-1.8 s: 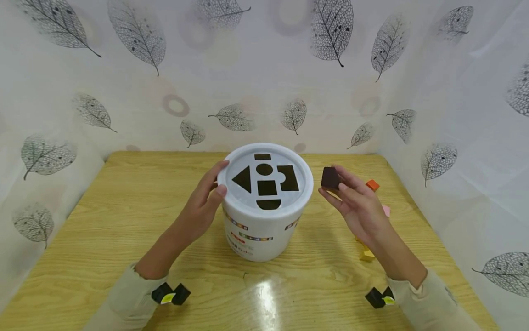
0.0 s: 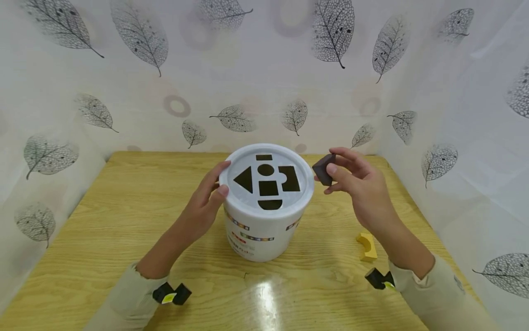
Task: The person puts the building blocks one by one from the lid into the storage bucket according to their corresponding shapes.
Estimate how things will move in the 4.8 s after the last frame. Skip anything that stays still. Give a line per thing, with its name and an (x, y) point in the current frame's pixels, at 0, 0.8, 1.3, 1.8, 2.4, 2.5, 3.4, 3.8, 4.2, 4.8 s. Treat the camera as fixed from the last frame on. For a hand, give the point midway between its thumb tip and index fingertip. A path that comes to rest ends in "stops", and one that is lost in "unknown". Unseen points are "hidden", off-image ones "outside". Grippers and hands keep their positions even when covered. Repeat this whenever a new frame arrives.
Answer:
dark brown triangular block: (324, 169) (274, 163) (254, 173) (244, 180) hidden hidden hidden hidden hidden hidden
right hand: (328, 160) (275, 153) (255, 158) (245, 165) (259, 155) (266, 152) (349, 197) (359, 217) (368, 234) (368, 245)

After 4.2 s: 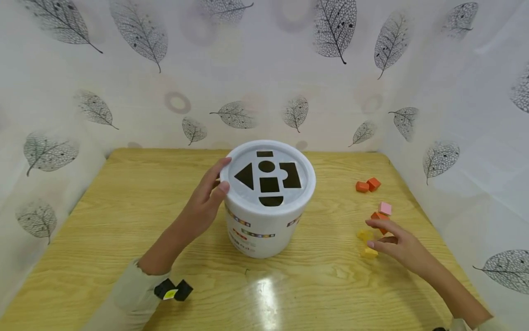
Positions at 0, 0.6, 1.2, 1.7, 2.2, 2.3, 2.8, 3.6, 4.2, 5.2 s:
yellow arch block: (367, 244) (369, 243) (368, 235) (363, 214) (352, 184) (348, 179) (319, 166) (290, 169) (288, 171) hidden
right hand: (369, 231) (368, 241) (368, 232) (363, 211) (353, 181) (349, 177) (322, 164) (294, 168) (290, 172) (352, 173)

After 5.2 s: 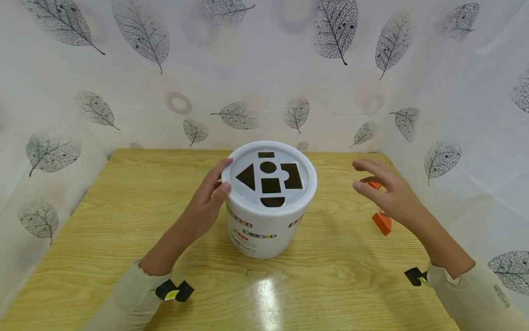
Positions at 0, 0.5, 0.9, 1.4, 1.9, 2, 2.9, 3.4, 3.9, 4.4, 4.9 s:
orange triangular block: (382, 223) (382, 223) (382, 223) (384, 225) (384, 224) (385, 224) (379, 223) (378, 224) (375, 224) (373, 224) (371, 222)
right hand: (353, 174) (382, 206) (386, 220) (385, 224) (381, 222) (380, 222) (381, 224) (379, 224) (370, 222) (372, 222) (373, 218)

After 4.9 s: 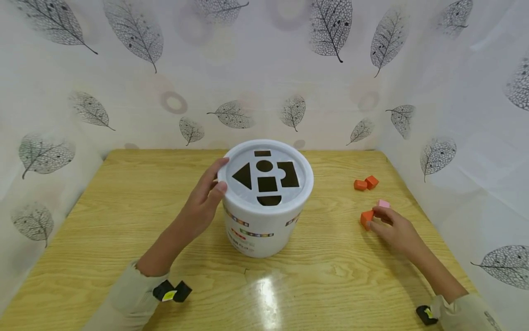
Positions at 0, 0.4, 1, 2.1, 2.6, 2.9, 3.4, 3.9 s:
orange triangular block: (367, 219) (363, 215) (348, 194) (280, 166) (259, 167) (251, 168) (242, 173) hidden
right hand: (370, 216) (366, 211) (354, 190) (286, 161) (262, 163) (254, 164) (245, 168) (246, 168)

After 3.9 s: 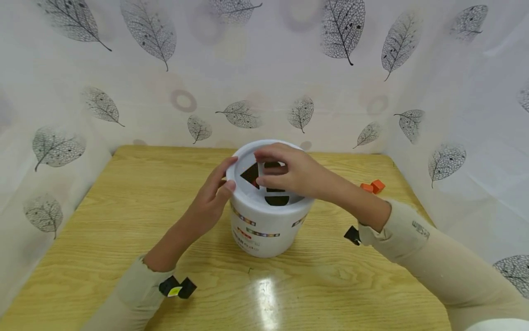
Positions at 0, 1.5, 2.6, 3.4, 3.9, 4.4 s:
pink semicircular block: (391, 208) (391, 208) (390, 210) (387, 211) (384, 206) (374, 200)
right hand: (256, 168) (386, 187) (393, 206) (387, 206) (384, 202) (373, 197)

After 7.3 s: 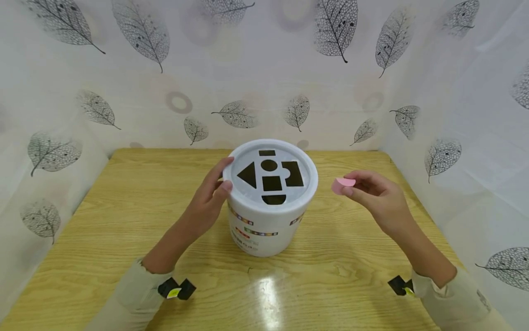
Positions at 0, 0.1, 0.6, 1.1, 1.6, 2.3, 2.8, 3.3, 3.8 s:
pink semicircular block: (343, 186) (341, 183) (308, 177) (283, 186) (274, 194) hidden hidden hidden hidden
right hand: (345, 187) (342, 184) (310, 178) (284, 187) (273, 196) (302, 184) (344, 172) (361, 177) (360, 181)

